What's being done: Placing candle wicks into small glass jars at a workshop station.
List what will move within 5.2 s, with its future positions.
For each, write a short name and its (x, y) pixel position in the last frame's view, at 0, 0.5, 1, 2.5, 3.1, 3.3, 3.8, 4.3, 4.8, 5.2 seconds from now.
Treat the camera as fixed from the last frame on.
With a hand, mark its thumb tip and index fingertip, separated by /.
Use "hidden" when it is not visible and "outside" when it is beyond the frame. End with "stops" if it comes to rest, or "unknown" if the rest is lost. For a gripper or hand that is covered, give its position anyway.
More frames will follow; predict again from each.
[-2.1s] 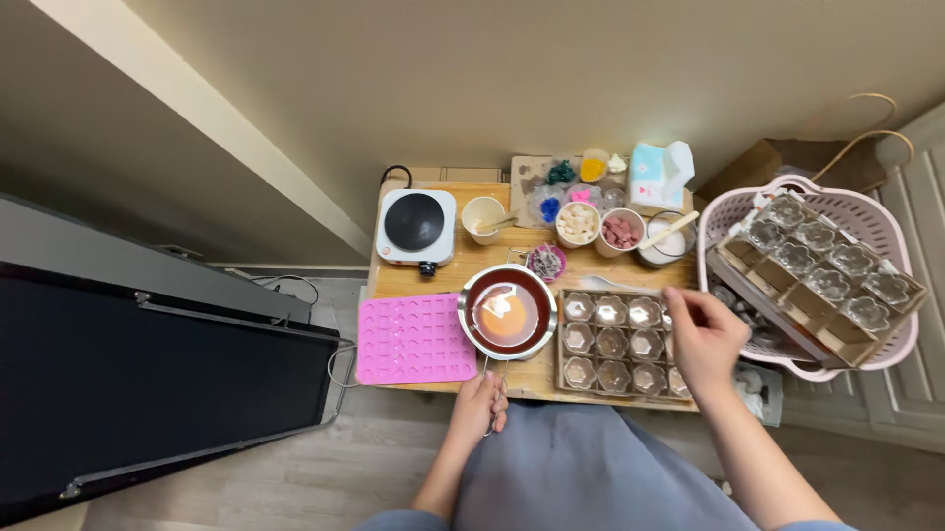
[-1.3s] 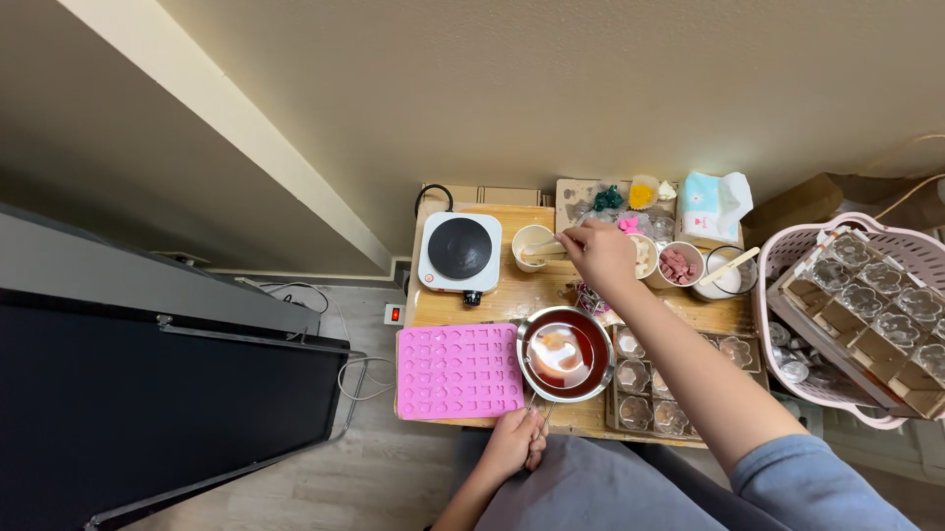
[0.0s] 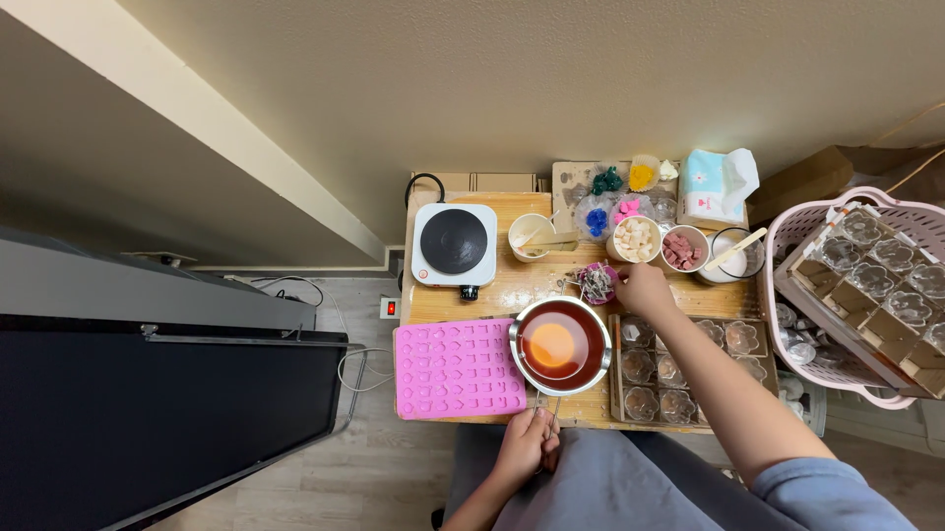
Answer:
pink silicone cup of wicks: (595, 283) (609, 286) (628, 291) (709, 435) (724, 440) (723, 436) (720, 431) (710, 434) (653, 446) (642, 446)
candle wick with metal base: hidden hidden hidden hidden (701, 414) (708, 409) (713, 402) (720, 401) (655, 329) (612, 318)
left hand: (541, 409)/(552, 433) (541, 409)/(554, 432) (536, 409)/(547, 412) (732, 461)/(696, 398) (745, 470)/(715, 409) (744, 463)/(707, 394) (741, 453)/(699, 373) (729, 457)/(684, 375) (672, 465)/(637, 395) (662, 462)/(627, 396)
right hand: (616, 281)/(618, 276) (630, 285)/(628, 285) (650, 290)/(648, 289) (739, 380)/(721, 366) (706, 411)/(694, 403) (710, 402)/(701, 395) (722, 394)/(710, 392) (740, 396)/(729, 395) (672, 321)/(670, 313) (631, 317)/(629, 309)

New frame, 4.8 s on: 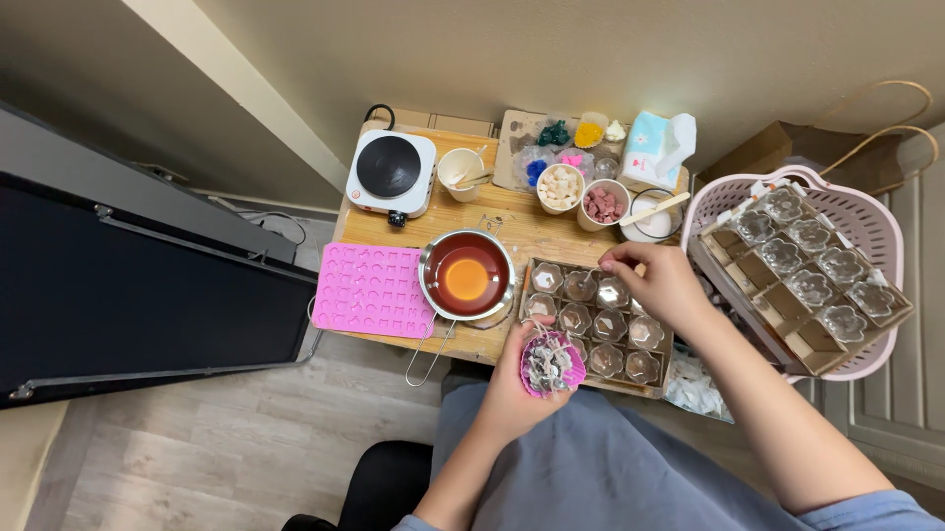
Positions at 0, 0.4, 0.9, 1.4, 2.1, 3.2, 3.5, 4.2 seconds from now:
pink silicone cup of wicks: (551, 364) (540, 362) (535, 366) (528, 366) (523, 362) stops
candle wick with metal base: (589, 274) (560, 269) (555, 274) stops
left hand: (568, 389)/(551, 322) (558, 383)/(539, 319) (552, 388)/(530, 324) (545, 387)/(523, 323) (540, 385)/(517, 319) stops
right hand: (605, 267)/(607, 261) (577, 269)/(577, 263) (569, 285)/(559, 276) (565, 285)/(559, 278) (561, 280)/(556, 275) (556, 278)/(550, 273) (567, 273)/(569, 271) (566, 274)/(570, 271)

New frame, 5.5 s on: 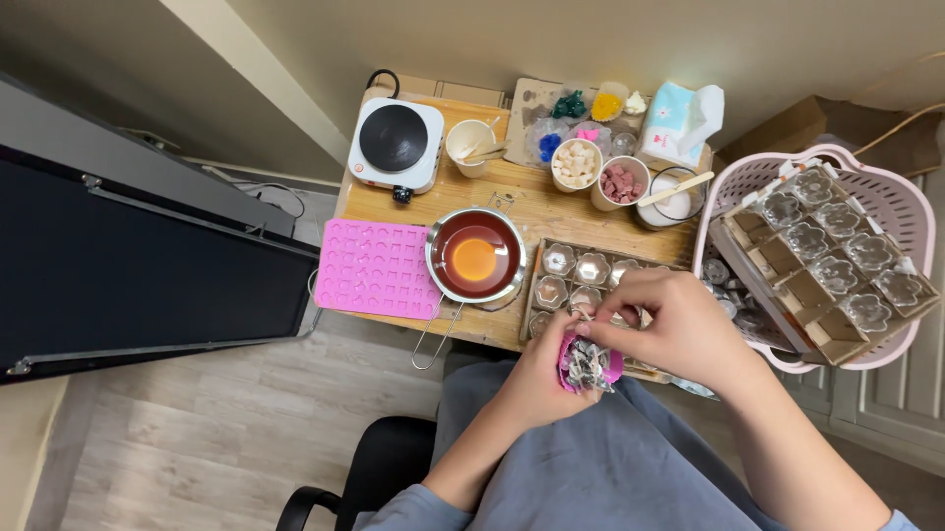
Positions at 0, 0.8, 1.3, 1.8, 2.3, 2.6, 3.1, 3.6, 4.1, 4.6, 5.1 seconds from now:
pink silicone cup of wicks: (589, 363) (607, 363) (605, 365) (606, 370) (594, 365) (586, 365) (577, 358) stops
candle wick with metal base: (579, 330) (616, 327) (639, 295) (631, 302) (623, 282) (608, 264) (596, 267) stops
left hand: (600, 385)/(587, 309) (615, 395)/(608, 311) (617, 394)/(612, 314) (618, 398)/(621, 324) (606, 393)/(607, 321) (600, 389)/(596, 319) (589, 386)/(585, 312) stops
right hand: (594, 333)/(604, 324) (635, 329)/(627, 324) (658, 303)/(649, 292) (650, 298)/(640, 287) (637, 278)/(632, 271) (618, 261)/(619, 253) (601, 265)/(604, 256) (601, 267)/(603, 257) (601, 268)/(603, 259) (602, 268)/(605, 256) (612, 263)/(615, 254)

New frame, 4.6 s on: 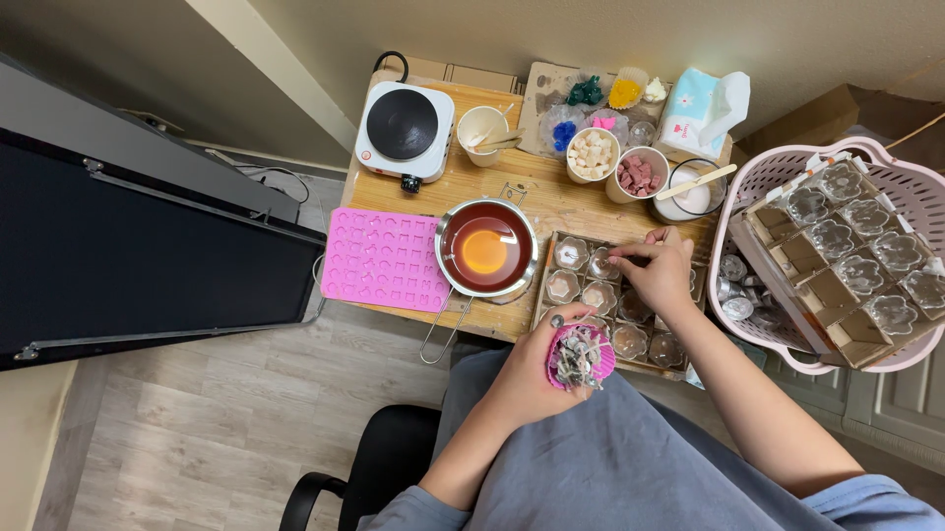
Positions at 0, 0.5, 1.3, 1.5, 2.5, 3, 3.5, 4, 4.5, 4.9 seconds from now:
pink silicone cup of wicks: (580, 355) (586, 357) (617, 367) (619, 365) (633, 388) (632, 390) (624, 386) (606, 379) (598, 375) (596, 372)
candle wick with metal base: hidden hidden (626, 325) (636, 321) (684, 348) (687, 359) (688, 328) (649, 280) (642, 279) (640, 278)
left hand: (589, 384)/(589, 311) (594, 384)/(595, 309) (625, 395)/(626, 310) (625, 393)/(630, 311) (650, 420)/(664, 338) (640, 422)/(662, 343) (633, 416)/(647, 336) (620, 408)/(628, 331) (612, 403)/(619, 326) (609, 399)/(617, 323)
right hand: (613, 264)/(616, 252) (625, 261)/(628, 251) (635, 326)/(625, 321) (649, 324)/(637, 320) (681, 338)/(693, 329) (696, 370)/(693, 355) (695, 328)/(699, 318) (658, 287)/(662, 281) (651, 289)/(652, 279) (649, 290)/(650, 282)

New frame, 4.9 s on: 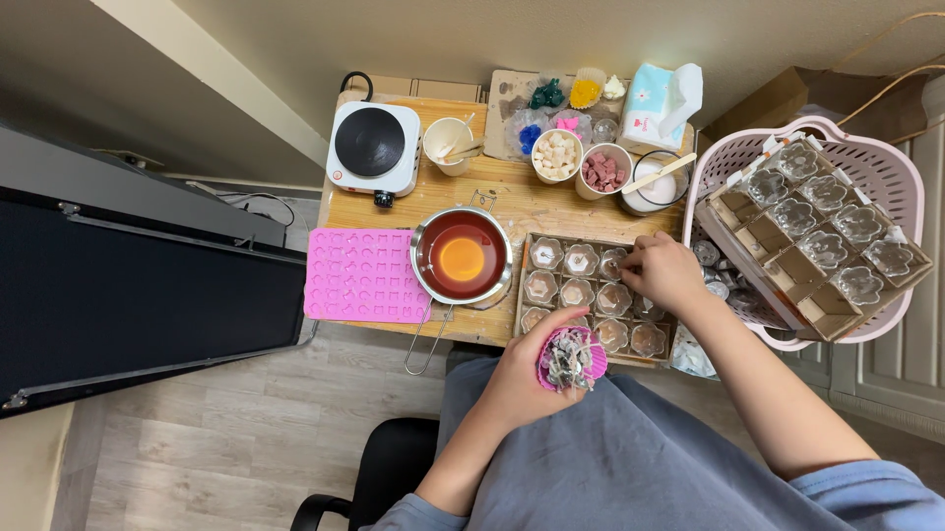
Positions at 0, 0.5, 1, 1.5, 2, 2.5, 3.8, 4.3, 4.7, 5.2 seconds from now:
pink silicone cup of wicks: (570, 360) (571, 357) (571, 357) (575, 348) (588, 340) (598, 339) (598, 327) (601, 330) (590, 327) (556, 329)
candle wick with metal base: hidden hidden hidden hidden (630, 367) (669, 405) (675, 460) (718, 478) (741, 340) (663, 283)
left hand: (585, 385)/(586, 310) (586, 382)/(587, 308) (584, 383)/(585, 308) (592, 376)/(587, 309) (614, 373)/(593, 306) (625, 391)/(604, 296) (588, 318)/(596, 290) (572, 311)/(595, 292) (563, 310)/(583, 290) (534, 316)/(550, 293)
right hand: (626, 277)/(627, 269) (625, 276)/(623, 268) (624, 277)/(626, 269) (626, 275)/(628, 262) (621, 335)/(620, 312) (633, 341)/(635, 324) (628, 364)/(631, 353) (638, 346)/(642, 336) (701, 298)/(710, 294) (659, 285)/(667, 278)

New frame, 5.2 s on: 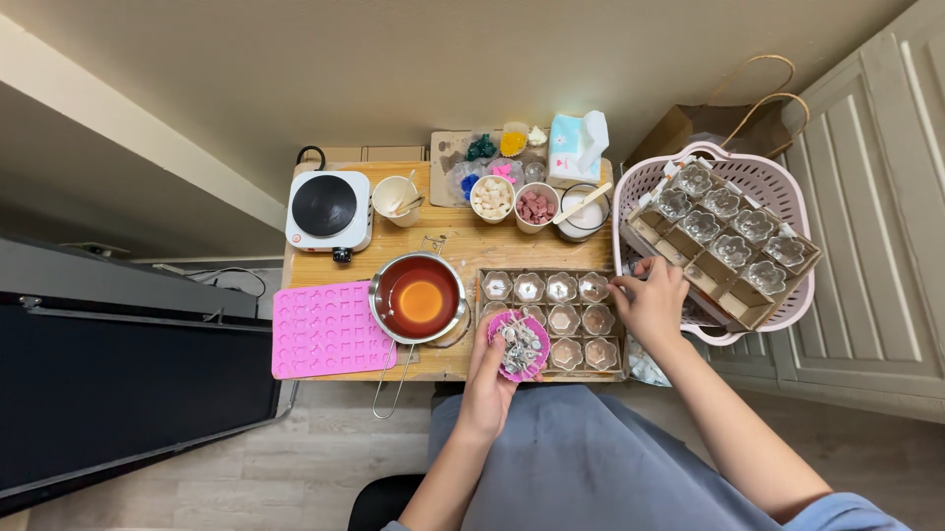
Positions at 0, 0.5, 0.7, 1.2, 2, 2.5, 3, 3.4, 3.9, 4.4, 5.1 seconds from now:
pink silicone cup of wicks: (518, 345) (506, 349) (505, 349) (505, 348) (514, 345) (539, 338) (532, 338) (521, 340) (511, 346) (499, 346) (496, 345)
candle wick with metal base: hidden hidden hidden hidden hidden hidden (532, 322) (523, 320) (512, 325) (509, 339) (512, 330)
left hand: (496, 336)/(508, 313) (484, 339)/(497, 318) (483, 340)/(496, 318) (484, 339)/(497, 319) (488, 336)/(505, 315) (509, 327)/(526, 304) (513, 329)/(524, 305) (501, 329)/(516, 306) (513, 345)/(513, 311) (495, 335)/(502, 313) (489, 332)/(499, 316)
right hand: (611, 291)/(616, 284) (603, 292)/(607, 283) (603, 295)/(607, 288) (603, 297)/(608, 291) (607, 280)/(609, 272) (569, 330)/(560, 312) (554, 329)/(553, 314) (550, 324)/(545, 308) (539, 327)/(532, 317) (534, 347)/(529, 332) (539, 340)/(537, 326)

